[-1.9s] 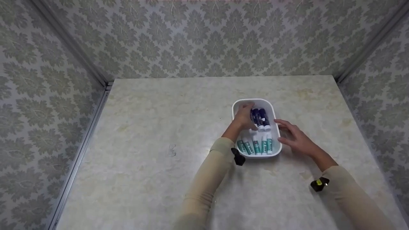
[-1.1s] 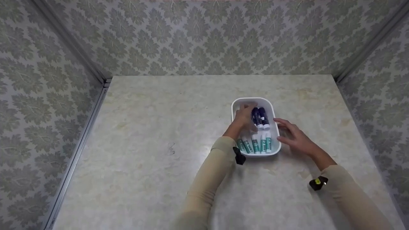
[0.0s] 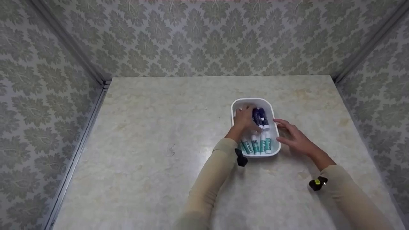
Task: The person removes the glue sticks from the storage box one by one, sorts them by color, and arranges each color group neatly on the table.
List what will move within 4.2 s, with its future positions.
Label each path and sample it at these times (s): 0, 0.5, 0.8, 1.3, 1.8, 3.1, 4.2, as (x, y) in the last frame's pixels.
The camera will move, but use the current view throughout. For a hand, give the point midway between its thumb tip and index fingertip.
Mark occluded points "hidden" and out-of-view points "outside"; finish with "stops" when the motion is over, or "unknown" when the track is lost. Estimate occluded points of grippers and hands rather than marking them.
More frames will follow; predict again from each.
dark blue glue stick: (258, 118) (258, 115) (259, 114) (260, 110) (253, 107) (216, 108) (204, 118)
left hand: (254, 117) (255, 113) (257, 113) (257, 109) (251, 106) (215, 106) (202, 117)

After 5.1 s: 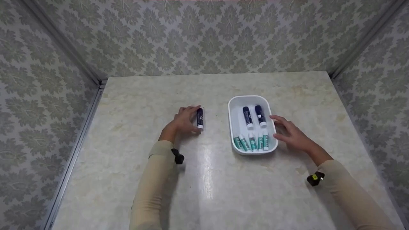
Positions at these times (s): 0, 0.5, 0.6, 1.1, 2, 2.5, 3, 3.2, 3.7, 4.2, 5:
left hand: (198, 117) (199, 111) (201, 110) (216, 105) (244, 104) (251, 108) (256, 109) (257, 110) (258, 112) stops

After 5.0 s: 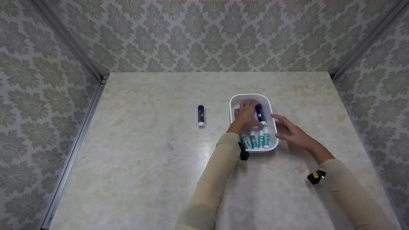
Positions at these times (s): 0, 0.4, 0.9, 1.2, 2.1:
dark blue glue stick with white sticker: (261, 114) (261, 112) (261, 107) (257, 106) (229, 101)
left hand: (257, 113) (258, 111) (257, 106) (253, 105) (225, 100)

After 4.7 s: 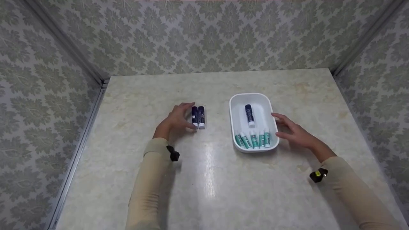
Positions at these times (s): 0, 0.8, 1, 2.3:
left hand: (194, 114) (207, 106) (216, 105) (249, 107)

